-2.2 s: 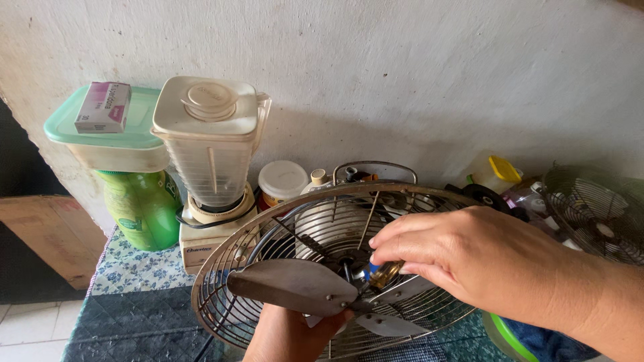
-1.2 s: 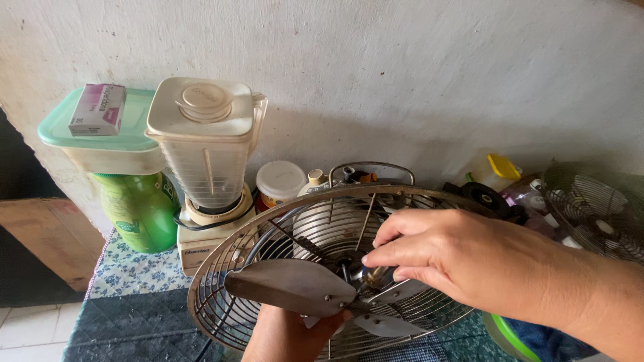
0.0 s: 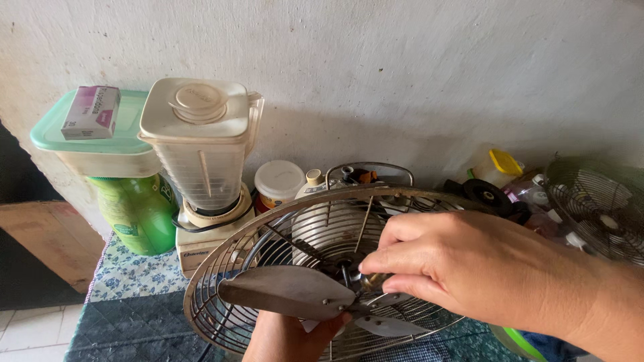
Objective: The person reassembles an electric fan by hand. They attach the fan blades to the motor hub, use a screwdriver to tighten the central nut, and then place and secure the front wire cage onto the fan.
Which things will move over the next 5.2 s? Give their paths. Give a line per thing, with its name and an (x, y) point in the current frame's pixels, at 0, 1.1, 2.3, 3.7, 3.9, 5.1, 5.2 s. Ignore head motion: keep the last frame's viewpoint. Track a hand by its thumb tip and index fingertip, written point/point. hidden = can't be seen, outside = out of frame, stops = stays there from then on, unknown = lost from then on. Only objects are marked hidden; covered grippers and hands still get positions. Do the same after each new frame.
stubby screwdriver with blue and amber handle: (371, 279) (378, 271) (370, 270) (370, 264) stops
right hand: (390, 295)/(366, 273) (395, 288)/(369, 256) (383, 285)/(364, 257) (382, 277)/(362, 251) (389, 279)/(356, 251) (371, 279)/(366, 254) (367, 279)/(356, 252)

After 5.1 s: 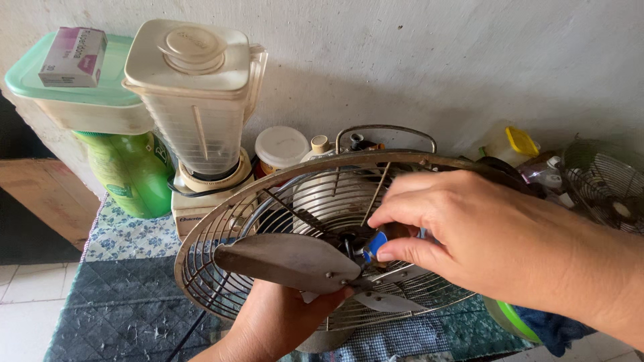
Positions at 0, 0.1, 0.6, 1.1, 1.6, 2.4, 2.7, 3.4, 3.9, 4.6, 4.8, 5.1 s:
right hand: (384, 260)/(377, 232) (380, 260)/(367, 230) (399, 256)/(374, 223) (405, 262)/(382, 231) (402, 269)/(366, 234) (393, 258)/(366, 225) (392, 259)/(369, 238) (385, 257)/(368, 226) (392, 258)/(368, 234) (386, 262)/(365, 229) (386, 261)/(375, 234) (377, 257)/(366, 241)

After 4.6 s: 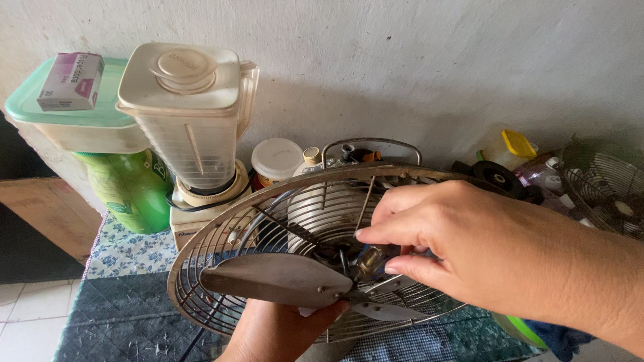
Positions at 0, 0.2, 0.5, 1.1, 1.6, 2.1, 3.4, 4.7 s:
right hand: (382, 274)/(361, 241) (382, 273)/(371, 246) (373, 270)/(362, 253) (379, 270)/(378, 243) (378, 271)/(360, 248) (365, 267)/(359, 236) (373, 273)/(376, 247) (366, 273)/(355, 235)

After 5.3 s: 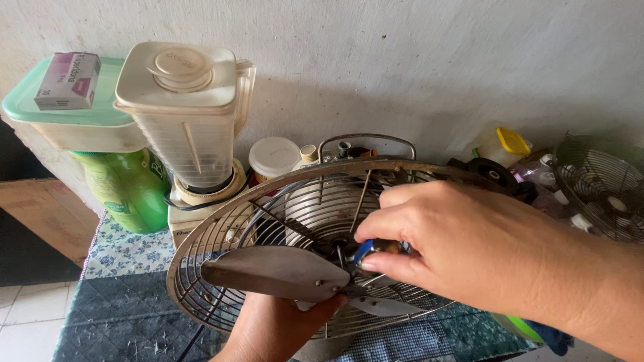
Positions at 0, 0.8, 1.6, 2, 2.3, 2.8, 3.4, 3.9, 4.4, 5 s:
right hand: (373, 271)/(360, 241) (382, 270)/(379, 244) (367, 275)/(364, 254) (375, 278)/(388, 253) (346, 262)/(347, 229) (359, 265)/(358, 241) (370, 266)/(370, 245) (372, 269)/(359, 245) (366, 266)/(364, 243) (381, 273)/(352, 241)

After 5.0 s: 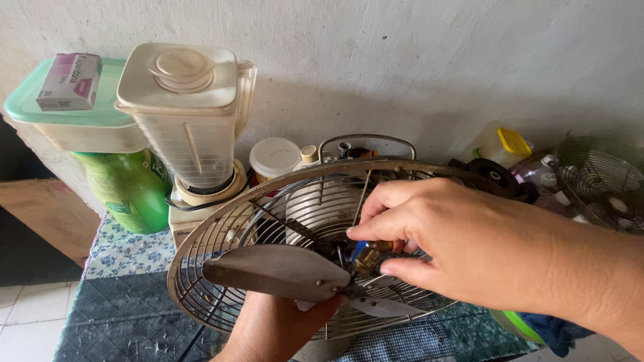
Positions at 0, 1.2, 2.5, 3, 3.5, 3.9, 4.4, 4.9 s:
stubby screwdriver with blue and amber handle: (369, 254) (369, 252) (374, 256) (374, 251) (378, 244) (379, 256) (378, 258) (369, 262)
right hand: (381, 274)/(352, 242) (375, 271)/(365, 243) (379, 275)/(366, 248) (372, 270)/(366, 241) (381, 260)/(375, 232) (390, 270)/(372, 251) (392, 271)/(374, 260) (397, 265)/(371, 259)

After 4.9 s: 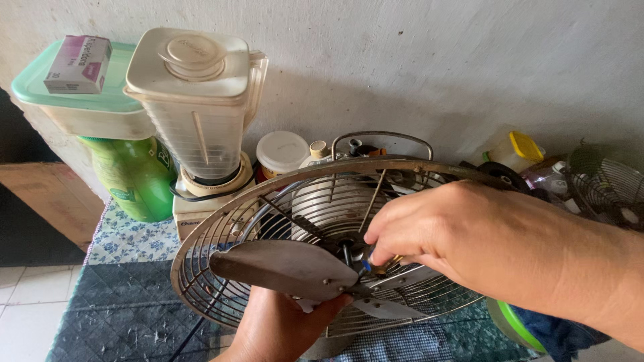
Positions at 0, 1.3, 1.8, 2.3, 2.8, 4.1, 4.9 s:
left hand: (346, 303)/(338, 269) (345, 302)/(334, 267) (344, 301)/(332, 266) (349, 310)/(342, 281) (355, 309)/(345, 283) (352, 307)/(341, 277) (353, 309)/(346, 279)
right hand: (406, 266)/(380, 260) (379, 279)/(372, 258) (382, 275)/(374, 252) (402, 275)/(385, 256) (401, 279)/(379, 261) (400, 278)/(378, 270) (404, 277)/(392, 255)

